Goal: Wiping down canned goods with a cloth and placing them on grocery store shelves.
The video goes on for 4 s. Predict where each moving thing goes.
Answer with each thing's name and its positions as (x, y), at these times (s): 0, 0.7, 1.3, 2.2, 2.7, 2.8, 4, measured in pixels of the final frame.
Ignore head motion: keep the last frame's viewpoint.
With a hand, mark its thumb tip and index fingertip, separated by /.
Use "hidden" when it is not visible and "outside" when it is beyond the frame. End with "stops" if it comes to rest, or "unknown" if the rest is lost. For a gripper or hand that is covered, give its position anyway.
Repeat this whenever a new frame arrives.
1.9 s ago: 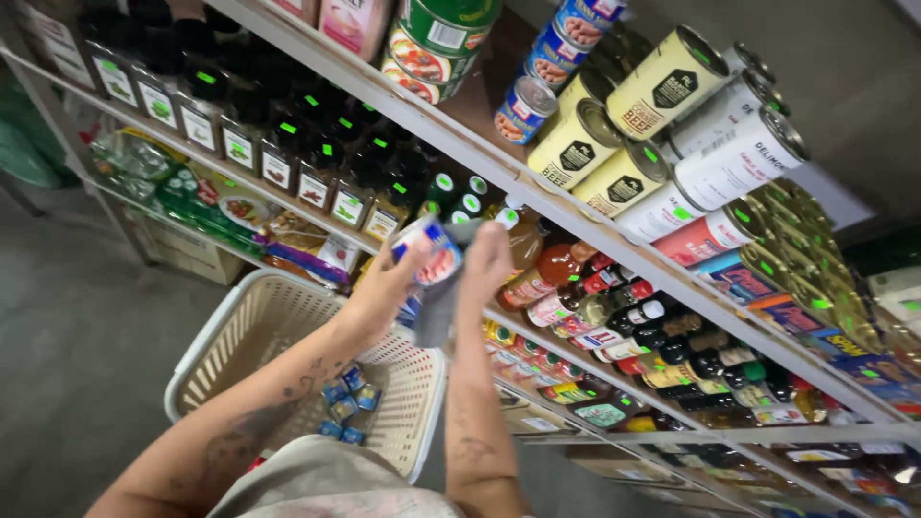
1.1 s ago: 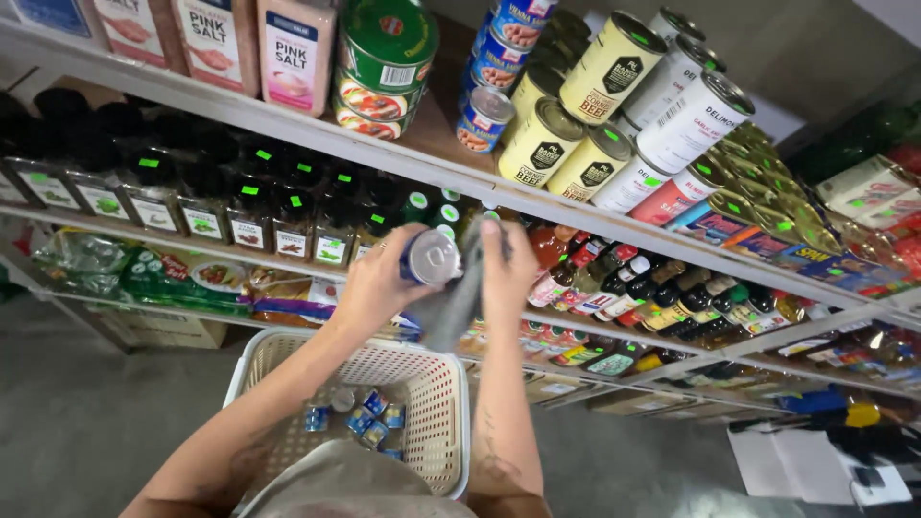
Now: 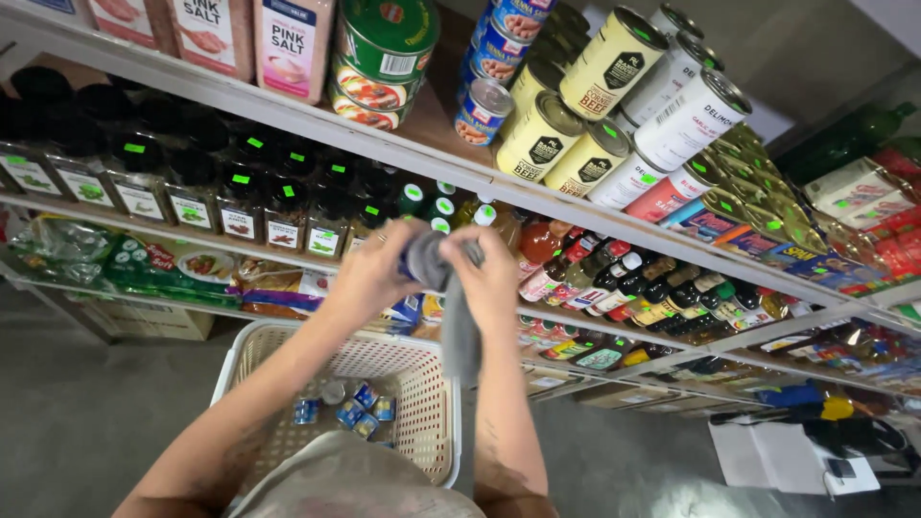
grey cloth: (458, 317) (422, 307) (426, 289) (475, 215) (472, 221) (478, 225) (472, 220)
blue Vienna sausage can: (422, 259) (418, 249) (426, 226) (493, 50) (496, 49) (504, 51) (505, 51)
left hand: (419, 289)/(422, 226) (421, 279)/(418, 219) (437, 239)/(421, 210) (498, 84)/(469, 26) (495, 78)/(474, 37) (498, 80)/(479, 41) (507, 72)/(477, 49)
right hand: (434, 256)/(436, 252) (435, 253)/(434, 244) (467, 225)/(470, 230) (457, 141)/(493, 105) (463, 144)/(488, 108) (465, 148)/(491, 110) (466, 146)/(497, 104)

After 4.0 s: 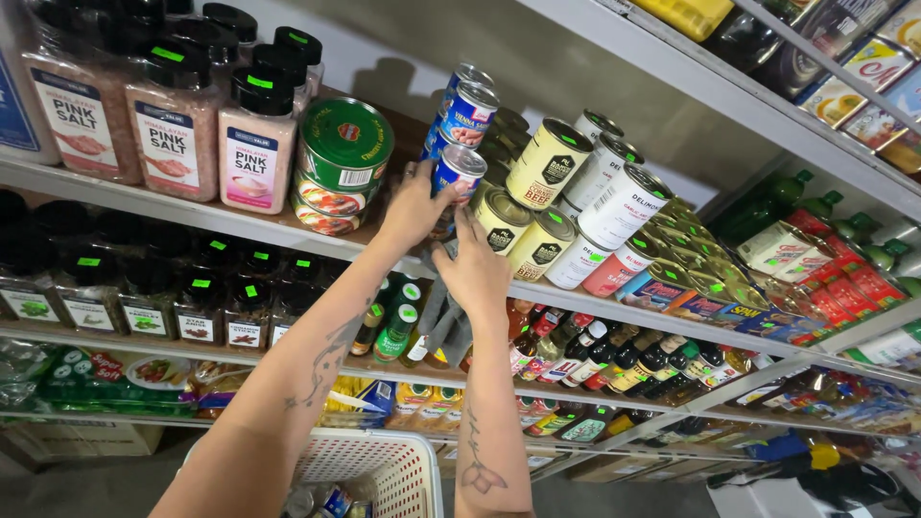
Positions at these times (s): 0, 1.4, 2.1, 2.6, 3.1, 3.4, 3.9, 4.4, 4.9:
grey cloth: (446, 317) (433, 333) outside outside outside (351, 481) (393, 387) (374, 352) (380, 363)
blue Vienna sausage can: (458, 173) (445, 184) hidden hidden hidden (444, 155) stops
blue Vienna sausage can: hidden hidden hidden hidden outside (339, 450) (351, 379) (363, 355) (360, 353)
left hand: (463, 185)/(436, 167) (451, 206)/(416, 180) outside outside outside (346, 440)/(326, 443) (331, 362)/(351, 366) (372, 391)/(375, 318) (363, 375)/(373, 316)
right hand: (433, 251)/(457, 212) (436, 272)/(454, 241) outside outside outside/(348, 516) (367, 432)/(370, 429) (404, 337)/(416, 328) (373, 348)/(383, 338) (380, 351)/(380, 358)

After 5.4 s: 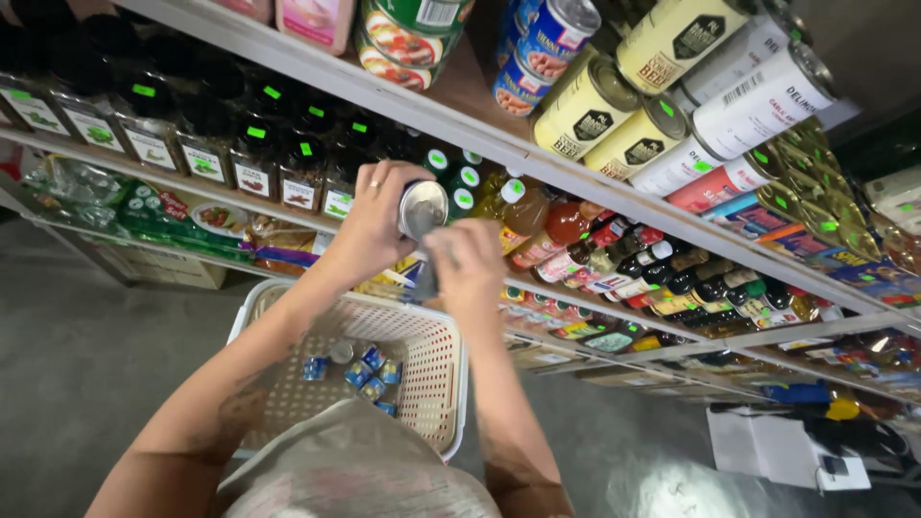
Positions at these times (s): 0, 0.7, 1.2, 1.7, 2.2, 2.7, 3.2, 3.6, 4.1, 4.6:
grey cloth: (427, 266) (412, 251) (450, 251) (454, 248) (451, 248) (480, 248) (436, 270) (467, 251) (443, 252) (416, 219)
blue Vienna sausage can: (420, 210) (422, 203) (423, 223) (417, 210) (421, 209) (428, 199) (441, 209) (430, 209) (432, 210) (420, 206)
left hand: (418, 239)/(432, 183) (414, 185)/(424, 169) (438, 261)/(427, 191) (424, 246)/(421, 179) (428, 244)/(422, 181) (454, 245)/(426, 177) (441, 177)/(436, 170) (453, 249)/(426, 169) (443, 246)/(437, 175) (437, 199)/(430, 193)
right hand: (428, 231)/(434, 235) (458, 202)/(468, 166) (434, 206)/(439, 190) (438, 218)/(444, 207) (447, 217)/(453, 203) (457, 209)/(470, 199) (470, 191)/(455, 170) (482, 197)/(507, 173) (447, 205)/(452, 203) (410, 209)/(411, 176)

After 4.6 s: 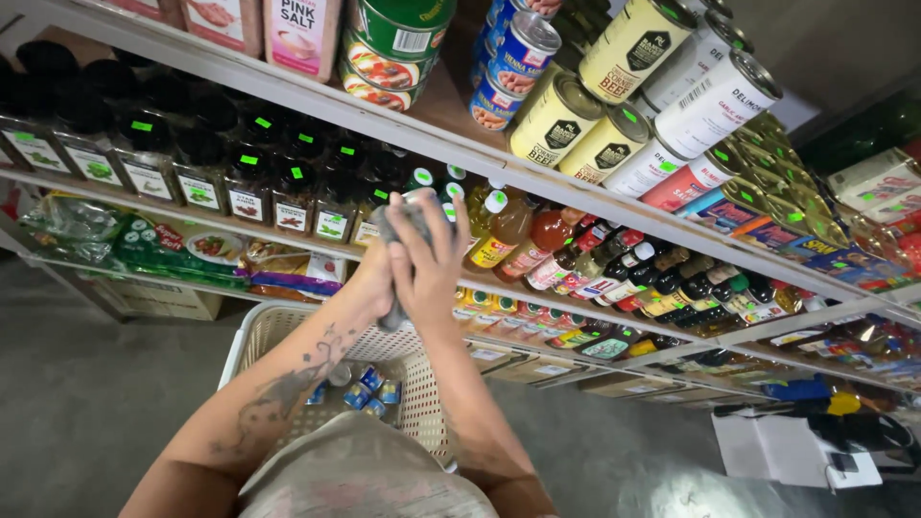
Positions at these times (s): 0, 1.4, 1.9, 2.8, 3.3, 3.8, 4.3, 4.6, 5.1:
grey cloth: (403, 245) (441, 288) (438, 280) (505, 133) (506, 141) (504, 143) (471, 168) stops
blue Vienna sausage can: (407, 233) (421, 243) (425, 228) outside outside outside outside stops
left hand: (423, 225)/(417, 221) (422, 273)/(420, 216) (436, 234)/(424, 210) outside (521, 2)/outside (522, 4)/outside (481, 58)/(464, 22) (472, 93)/(466, 82) (484, 84)/(470, 51)
right hand: (397, 236)/(396, 205) (438, 235)/(433, 225) (465, 230)/(469, 222) (503, 60)/(540, 1) (504, 64)/(543, 7) (506, 64)/(543, 7) (484, 113)/(496, 78) (476, 126)/(492, 92) (478, 125)/(493, 91)

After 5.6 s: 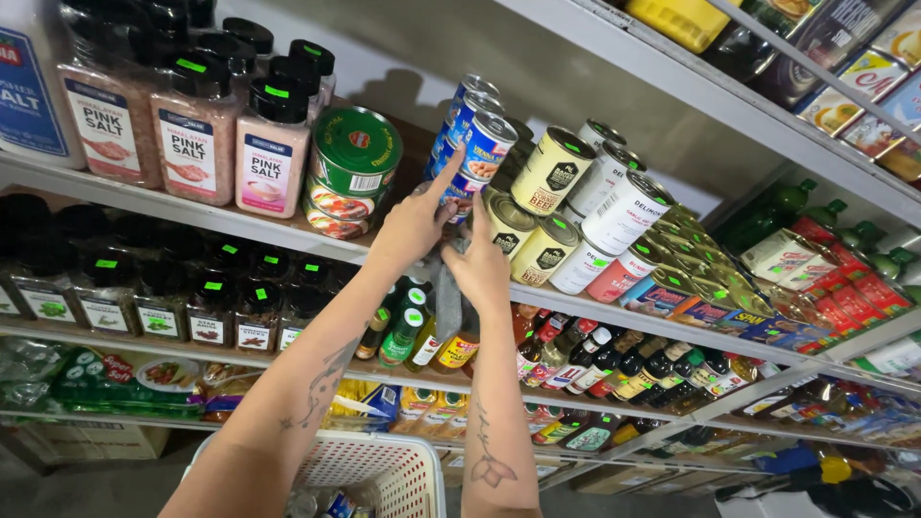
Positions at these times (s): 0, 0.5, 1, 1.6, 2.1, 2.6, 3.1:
left hand: (451, 208)/(460, 156) (445, 216)/(460, 153) (455, 181)/(424, 158) (489, 187)/(446, 172) (487, 180)/(451, 164) stops

